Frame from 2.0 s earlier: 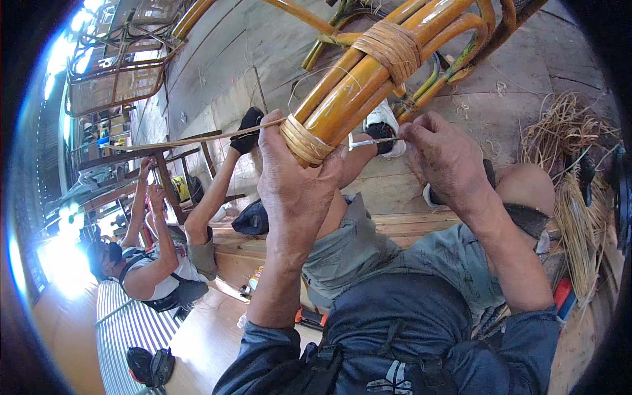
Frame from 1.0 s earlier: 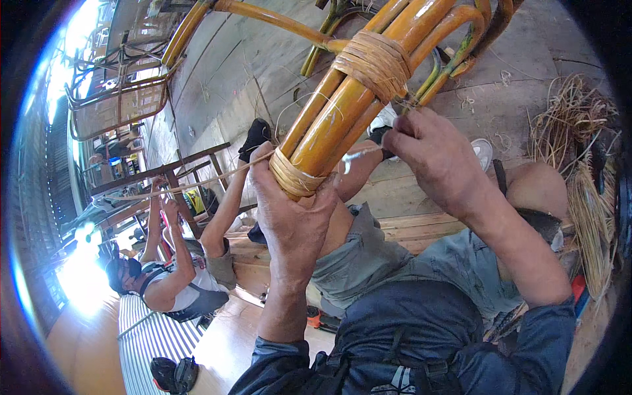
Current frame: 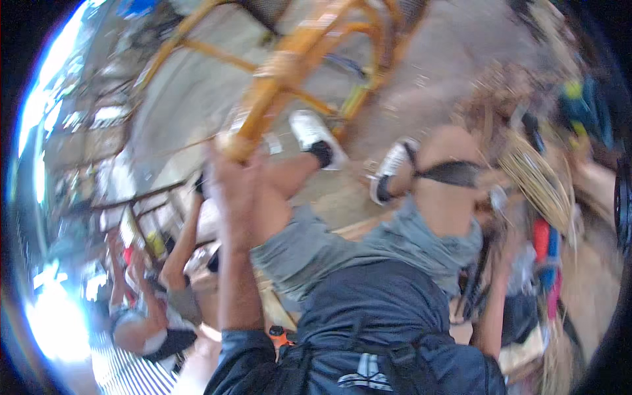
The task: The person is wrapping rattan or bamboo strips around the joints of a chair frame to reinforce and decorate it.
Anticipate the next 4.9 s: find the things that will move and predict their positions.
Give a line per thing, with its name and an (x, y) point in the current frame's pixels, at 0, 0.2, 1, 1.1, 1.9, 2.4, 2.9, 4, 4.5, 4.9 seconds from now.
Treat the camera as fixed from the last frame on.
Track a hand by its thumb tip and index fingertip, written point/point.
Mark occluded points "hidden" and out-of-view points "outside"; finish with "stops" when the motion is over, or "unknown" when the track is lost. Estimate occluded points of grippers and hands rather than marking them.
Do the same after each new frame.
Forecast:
yellow rattan chair: (321, 30) (327, 22) (332, 14) (332, 20) (329, 8) outside outside outside (337, 20) (305, 26)
long rattan strip: (188, 147) (170, 147) (166, 174) (153, 183) (126, 213) (142, 160) (311, 239) (165, 87) (159, 133) (153, 150)
left hand: (258, 149)/(216, 134) (265, 150)/(226, 137) (277, 146)/(232, 128) (270, 149)/(231, 131) (265, 146)/(225, 127) (273, 145)/(233, 131) (234, 147)/(252, 130) (229, 138)/(243, 124) (227, 149)/(242, 136) (199, 148)/(219, 132)
right hand: (506, 222)/(511, 212) (511, 218)/(519, 212) (166, 172)/(167, 163) (165, 191)/(166, 180) (120, 229)/(120, 216) (163, 209)/(133, 155) (241, 139)/(221, 125) (185, 113)/(199, 123) (174, 154)/(168, 138) (500, 186)/(507, 165)

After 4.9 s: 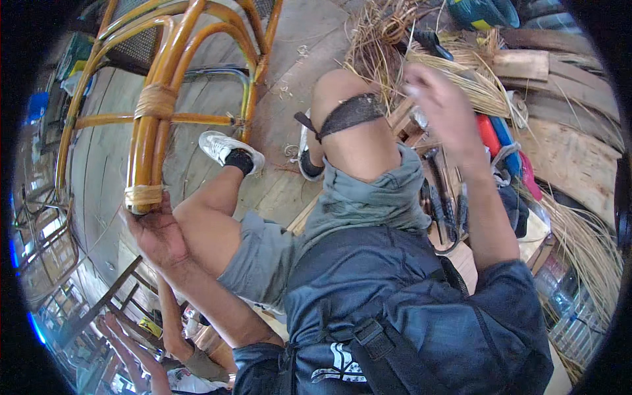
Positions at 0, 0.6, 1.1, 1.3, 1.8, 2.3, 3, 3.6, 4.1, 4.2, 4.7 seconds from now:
yellow rattan chair: (168, 54) (183, 29) (175, 21) stops
long rattan strip: (85, 237) (92, 262) (60, 244) (80, 283) (89, 268) (95, 278) (115, 304) (134, 254) hidden hidden hidden
black-handled knife: hidden hidden (299, 90) (162, 109) (145, 140) (175, 168) (135, 174) (149, 97) hidden hidden hidden
left hand: (122, 214)/(132, 190) (120, 213)/(134, 185) (125, 213)/(117, 198) (107, 227)/(115, 208) (105, 250)/(132, 234) (99, 252)/(113, 223) (116, 244)/(121, 217) (122, 266)/(119, 250) (274, 248)/(278, 252) (255, 247)/(261, 250) (149, 189)/(162, 182)
right hand: (408, 98)/(406, 76) (445, 214)/(446, 200) (312, 113)/(301, 89) (178, 123)/(190, 106) (138, 131)/(160, 140) (181, 172)/(193, 169) (160, 161)/(132, 154) (178, 82)/(145, 68) (457, 170)/(459, 164) (454, 182)/(458, 172) (239, 106)/(236, 92)

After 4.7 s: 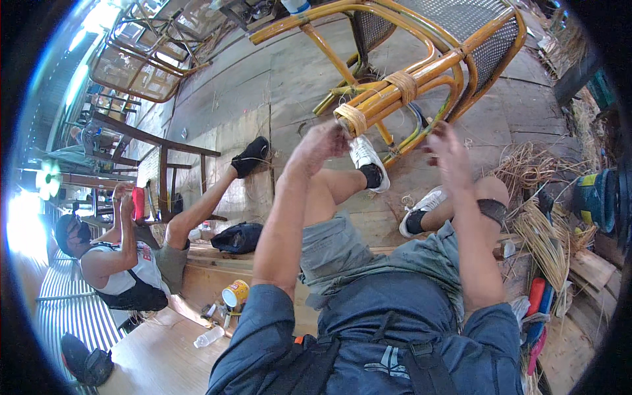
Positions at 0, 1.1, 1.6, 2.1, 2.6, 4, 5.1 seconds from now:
yellow rattan chair: (434, 49) (434, 49) (434, 49) (434, 49) (434, 49) (484, 139) (476, 126)
left hand: (332, 122)/(341, 128) (326, 152)/(333, 154) (334, 101)/(350, 100) (323, 132)/(334, 135) (315, 119)/(327, 116) (319, 73)/(315, 63) (325, 109)/(325, 97)
right hand: (436, 142)/(436, 132) (367, 152)/(366, 144) (386, 212)/(382, 205) (398, 189)/(395, 182) (343, 138)/(340, 116) (447, 273)/(468, 255) (447, 261)/(462, 237)

